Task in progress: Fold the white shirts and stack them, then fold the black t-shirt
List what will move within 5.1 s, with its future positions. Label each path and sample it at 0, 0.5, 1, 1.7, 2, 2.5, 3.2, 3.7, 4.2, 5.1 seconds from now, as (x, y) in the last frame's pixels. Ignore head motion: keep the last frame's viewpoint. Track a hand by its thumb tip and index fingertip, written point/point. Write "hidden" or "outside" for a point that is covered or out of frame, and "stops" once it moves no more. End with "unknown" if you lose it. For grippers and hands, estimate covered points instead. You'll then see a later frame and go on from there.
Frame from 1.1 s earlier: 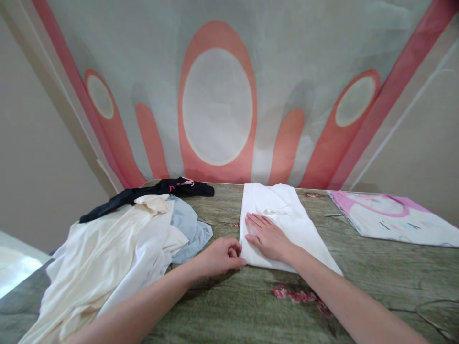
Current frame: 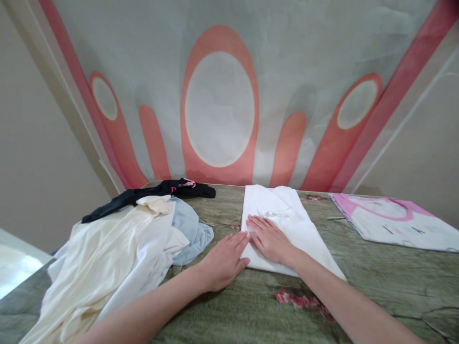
white buttoned shirt: (280, 228) (280, 228) (280, 228) (280, 228) (279, 228) (279, 228) (287, 252) (289, 257) (292, 236) (283, 224)
left hand: (248, 261)/(251, 240) (251, 268)/(250, 241) (244, 278)/(258, 259) (241, 265)/(258, 256) (240, 261)/(256, 252) (245, 255)/(257, 250) (249, 309)/(271, 281) (257, 286)/(281, 283) (261, 223)/(265, 229) (259, 207)/(254, 198)
right hand: (251, 237)/(246, 222) (251, 239)/(245, 224) (313, 234)/(302, 219) (350, 283)/(316, 258) (348, 279)/(315, 260) (341, 271)/(314, 257) (373, 306)/(323, 277) (358, 290)/(335, 279) (341, 231)/(325, 229) (315, 213)/(309, 213)

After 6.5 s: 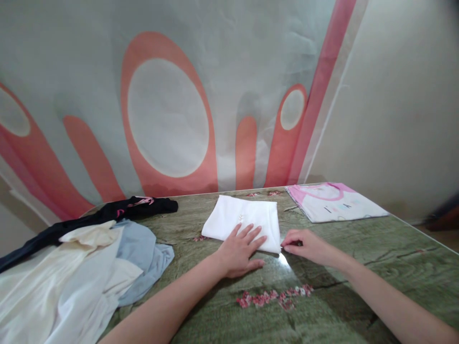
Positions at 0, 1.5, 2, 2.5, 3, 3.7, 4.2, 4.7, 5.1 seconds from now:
white buttoned shirt: (244, 223) (242, 219) (242, 217) (242, 218) (241, 217) (239, 214) (240, 214) (240, 215) (241, 219)
right hand: (286, 248)/(282, 251) (268, 252)/(269, 253) (281, 237)/(277, 238) (276, 240)/(271, 239) (277, 242)/(266, 238) (276, 235)/(270, 234) (279, 236)/(273, 237) (288, 238)/(270, 226) (283, 232)/(273, 220)

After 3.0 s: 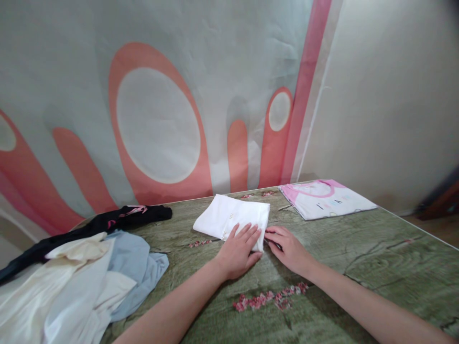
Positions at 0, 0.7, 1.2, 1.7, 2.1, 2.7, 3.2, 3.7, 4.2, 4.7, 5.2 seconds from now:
white buttoned shirt: (235, 220) (233, 217) (234, 217) (234, 218) (236, 222) (232, 226) (247, 231) (250, 238) (253, 237) (254, 236) (246, 223)
left hand: (263, 255)/(263, 233) (265, 235)/(259, 228) (264, 233)/(261, 232) (276, 247)/(267, 225) (239, 227)/(239, 216) (221, 234)/(221, 222) (237, 255)/(236, 251) (214, 221)/(214, 214) (219, 226)/(218, 220) (218, 222)/(218, 219) (217, 207)/(216, 206)
right hand: (271, 243)/(260, 239) (271, 236)/(265, 234) (274, 236)/(268, 237) (282, 237)/(265, 227) (277, 232)/(266, 221) (245, 223)/(253, 209) (264, 227)/(259, 211) (257, 226)/(253, 215) (260, 214)/(257, 205) (265, 207)/(264, 200) (261, 202)/(260, 198)

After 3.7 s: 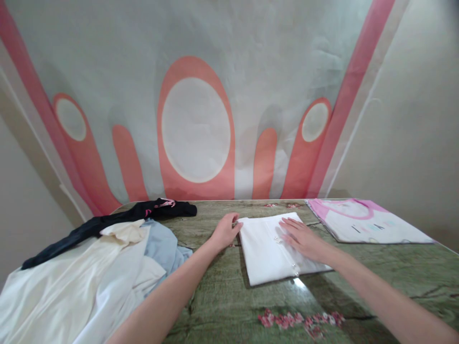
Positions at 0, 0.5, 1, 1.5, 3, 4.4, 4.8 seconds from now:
white buttoned shirt: (275, 247) (278, 247) (278, 247) (269, 232) (274, 273) (281, 274) (275, 237)
left hand: (240, 224)/(239, 217) (243, 229)/(242, 224) (243, 225)/(242, 222) (240, 211)/(240, 209) (237, 284)/(240, 274) (253, 284)/(250, 285) (255, 202)/(258, 200)
right hand: (285, 237)/(279, 225) (287, 225)/(284, 214) (291, 218)/(290, 210) (287, 212)/(285, 208) (342, 324)/(333, 315) (334, 305)/(324, 296) (296, 207)/(289, 201)

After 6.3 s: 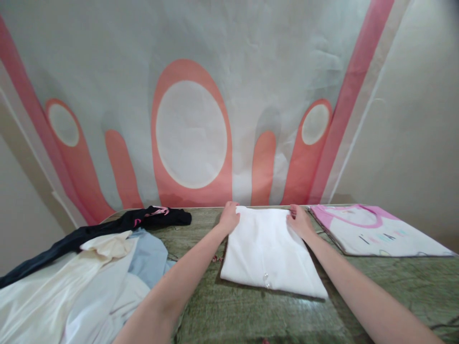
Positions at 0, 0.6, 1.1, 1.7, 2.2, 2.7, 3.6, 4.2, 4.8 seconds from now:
white buttoned shirt: (268, 249) (268, 249) (268, 247) (269, 251) (274, 279) (275, 275) (275, 268) (274, 268) (274, 258)
left hand: (241, 214)/(241, 205) (249, 227)/(247, 213) (234, 266)/(231, 242) (229, 269)/(233, 260) (231, 268)/(230, 261) (237, 227)/(232, 218) (233, 221)/(234, 214) (290, 284)/(288, 261) (272, 289)/(276, 261)
right hand: (290, 214)/(290, 205) (287, 218)/(288, 210) (293, 232)/(294, 222) (306, 265)/(300, 246) (318, 269)/(310, 261) (288, 225)/(294, 230) (291, 223)/(294, 221) (281, 250)/(275, 237) (290, 272)/(281, 251)

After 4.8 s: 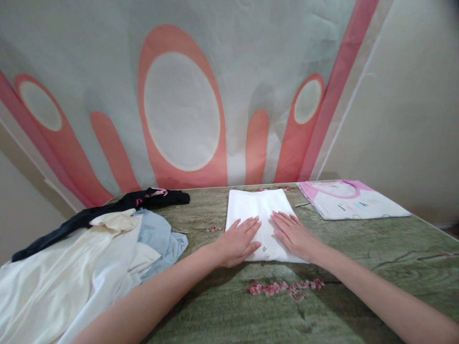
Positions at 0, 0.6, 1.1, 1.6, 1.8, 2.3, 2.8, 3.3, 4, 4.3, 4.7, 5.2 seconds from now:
white buttoned shirt: (263, 225) (263, 226) (263, 225) (265, 241) (268, 239) (271, 235) (264, 232) (244, 219) (246, 217) stops
left hand: (260, 245)/(264, 226) (245, 263)/(255, 250) (233, 255)/(245, 246) (265, 312)/(276, 286) (249, 269)/(253, 244) (223, 224)/(228, 220) (226, 214)/(225, 201) (211, 223)/(212, 208) (264, 254)/(269, 233) (264, 256)/(268, 234) (252, 246)/(256, 228) (231, 228)/(235, 214)
right hand: (276, 235)/(269, 219) (281, 267)/(268, 249) (300, 266)/(272, 257) (310, 238)/(289, 230) (313, 236)/(294, 226) (328, 233)/(312, 224) (284, 226)/(287, 214) (258, 199)/(256, 192) (298, 247)/(288, 228) (292, 244)/(285, 235) (297, 242)/(288, 236) (296, 242)/(289, 238)

